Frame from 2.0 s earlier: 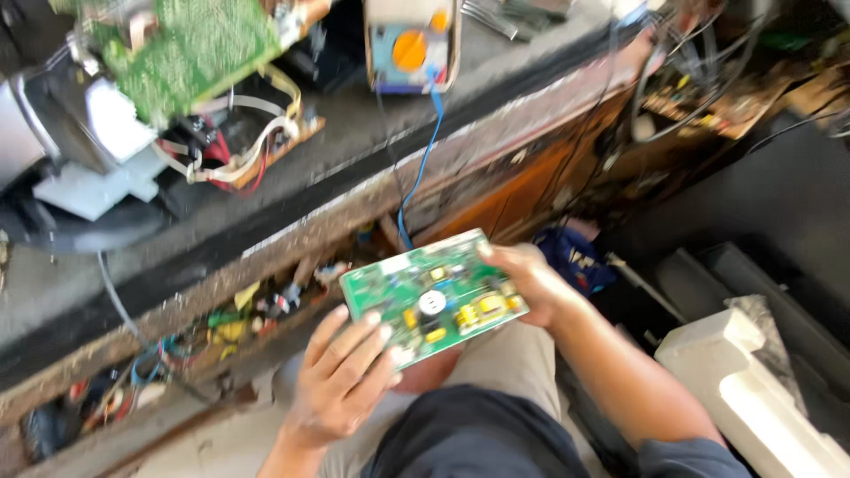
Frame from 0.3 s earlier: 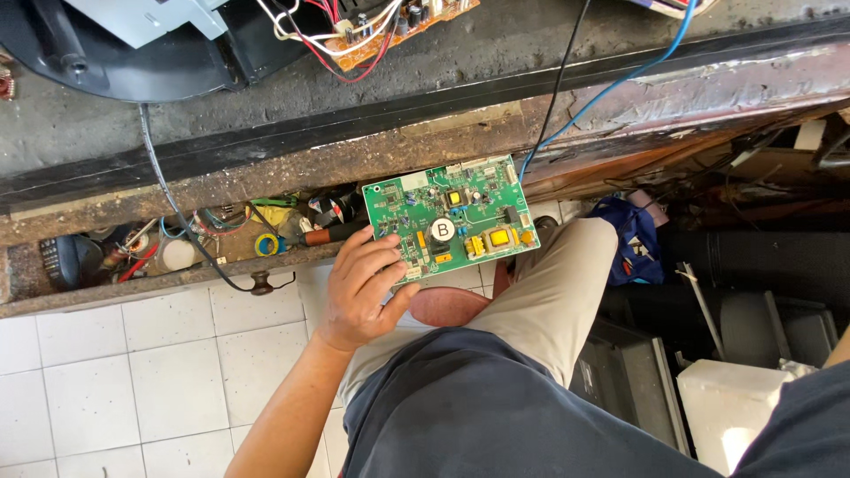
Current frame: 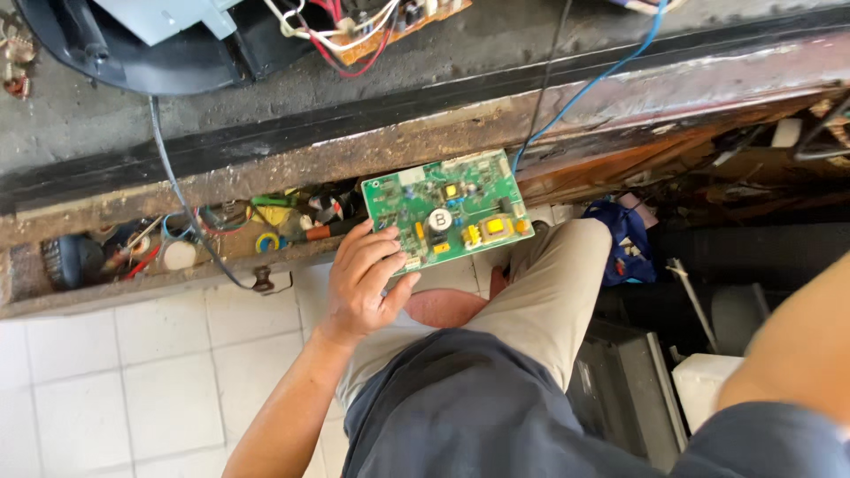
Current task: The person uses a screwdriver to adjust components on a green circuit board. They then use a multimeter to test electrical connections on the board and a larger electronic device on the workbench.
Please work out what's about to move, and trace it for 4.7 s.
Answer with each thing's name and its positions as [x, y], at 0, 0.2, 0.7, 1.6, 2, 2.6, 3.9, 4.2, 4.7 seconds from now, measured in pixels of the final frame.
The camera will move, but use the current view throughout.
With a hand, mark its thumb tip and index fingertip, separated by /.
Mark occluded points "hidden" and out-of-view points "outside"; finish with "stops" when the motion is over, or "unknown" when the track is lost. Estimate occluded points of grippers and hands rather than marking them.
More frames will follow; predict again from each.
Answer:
orange-handled soldering iron: hidden outside [558, 213] [557, 228] [559, 233] [560, 235] [559, 238] stops
left hand: [422, 276]/[407, 259] [423, 279]/[413, 264] [430, 277]/[426, 269] [423, 270]/[419, 269] stops
right hand: outside [785, 216]/[792, 167] [527, 219]/[517, 216] [518, 241]/[513, 230] [515, 254]/[511, 231] [517, 254]/[515, 232] [514, 259]/[513, 227] stops

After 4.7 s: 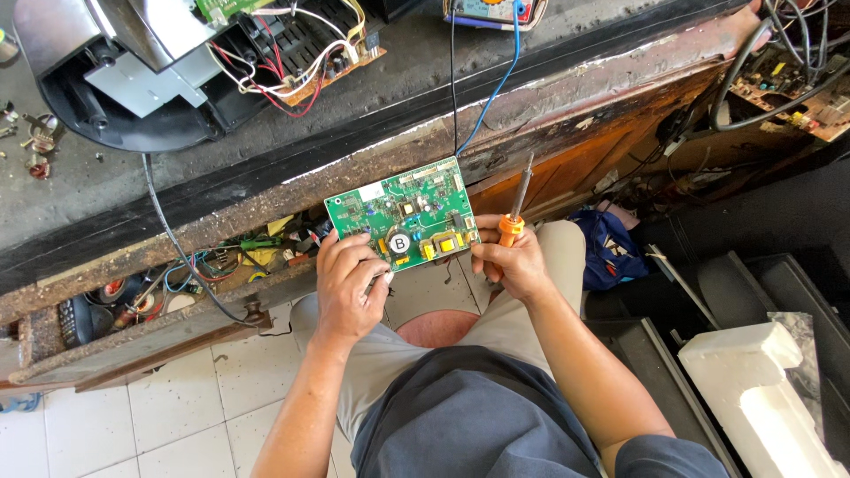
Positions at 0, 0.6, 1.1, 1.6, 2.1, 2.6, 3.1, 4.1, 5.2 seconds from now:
green circuit board with yellow components: [402, 216] [402, 218] [403, 218] [409, 214] [398, 219] [397, 216] [405, 203] [393, 173] [392, 177]
orange-handled soldering iron: [511, 226] [511, 223] [513, 223] [511, 216] [501, 202] [516, 187] [506, 185] [438, 215] [419, 219]
left hand: [390, 268]/[387, 269] [386, 275]/[383, 265] [388, 274]/[384, 268] [388, 270]/[389, 268] [368, 257]/[366, 265] [369, 256]/[372, 261] [367, 234]/[362, 233] [350, 166]/[352, 160] [350, 164]/[350, 158]
right hand: [472, 250]/[469, 220] [473, 249]/[471, 220] [473, 250]/[472, 222] [475, 236]/[469, 215] [472, 224]/[468, 214] [484, 210]/[486, 189] [460, 207]/[462, 183] [431, 235]/[445, 222] [418, 234]/[430, 222]

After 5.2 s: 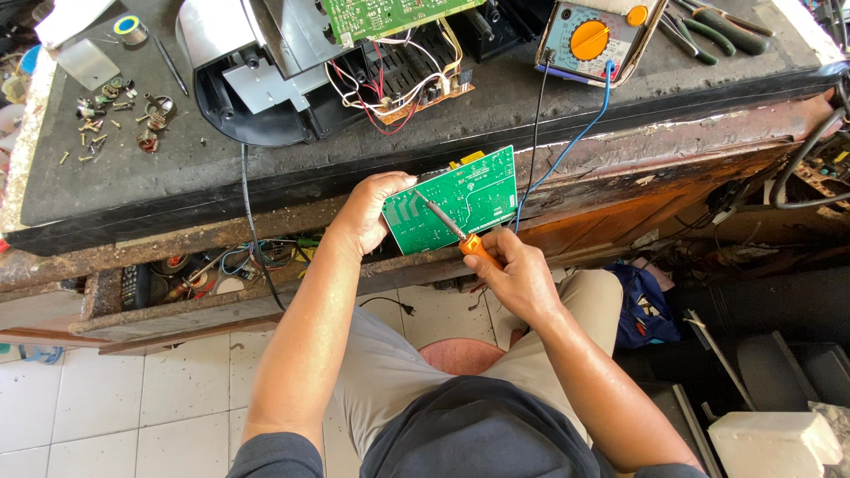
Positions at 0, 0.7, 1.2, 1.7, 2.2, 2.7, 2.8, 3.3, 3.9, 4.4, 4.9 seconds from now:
orange-handled soldering iron: [471, 246] [475, 242] [479, 241] [486, 228] [486, 229] [486, 230] [486, 231] [482, 234] stops
right hand: [469, 260]/[481, 251] [470, 258]/[488, 243] [471, 256]/[493, 242] [478, 237]/[497, 227] [481, 241]/[499, 229] [481, 242]/[498, 230] [481, 242]/[498, 231] [478, 246]/[495, 234] [480, 250]/[496, 237] stops

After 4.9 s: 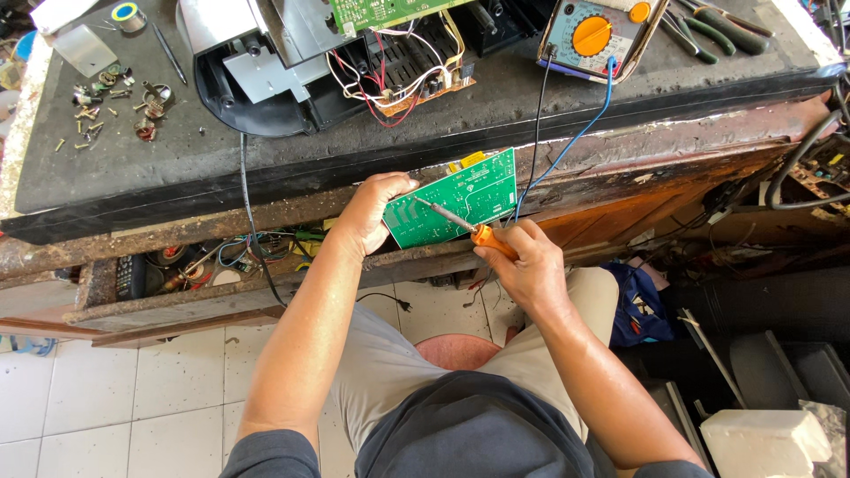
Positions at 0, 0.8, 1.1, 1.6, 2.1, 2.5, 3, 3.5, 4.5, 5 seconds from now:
orange-handled soldering iron: [482, 236] [472, 248] [468, 250] [466, 253] [464, 255] [470, 250] [482, 242] [489, 222] [496, 226] [495, 226]
right hand: [480, 248]/[494, 237] [472, 261]/[483, 255] [471, 262]/[473, 263] [470, 259]/[469, 264] [475, 258]/[468, 274] [476, 248]/[472, 274] [489, 238]/[489, 256] [488, 229]/[520, 227] [496, 233]/[517, 232] [497, 232]/[518, 229]

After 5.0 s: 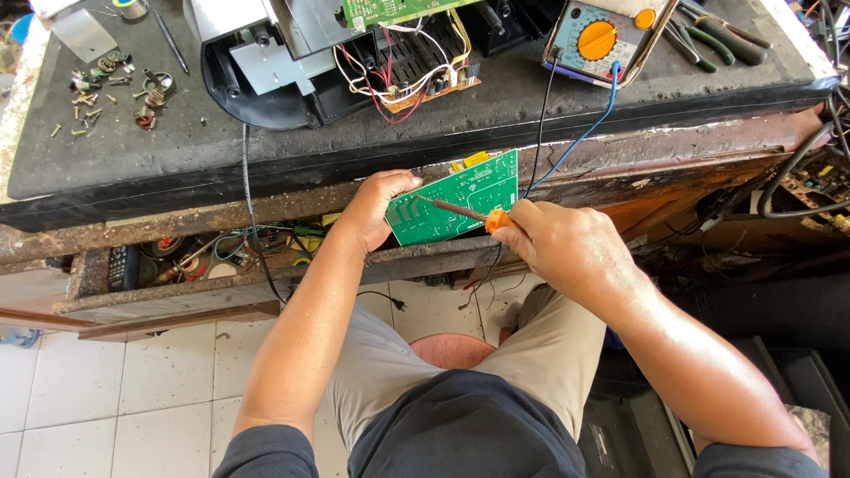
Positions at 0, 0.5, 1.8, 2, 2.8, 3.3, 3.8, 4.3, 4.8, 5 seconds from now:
orange-handled soldering iron: [497, 222] [493, 229] [478, 246] [478, 246] [478, 245] stops
left hand: [425, 188]/[423, 189] [425, 186]/[422, 190] [417, 183]/[419, 178] [421, 183]/[419, 182] [415, 183]/[413, 182] stops
right hand: [498, 228]/[519, 226] [491, 241]/[515, 242] [475, 258]/[494, 257] [476, 256]/[494, 258] [476, 256]/[493, 257] [477, 257]/[495, 254] [479, 257]/[497, 252] stops

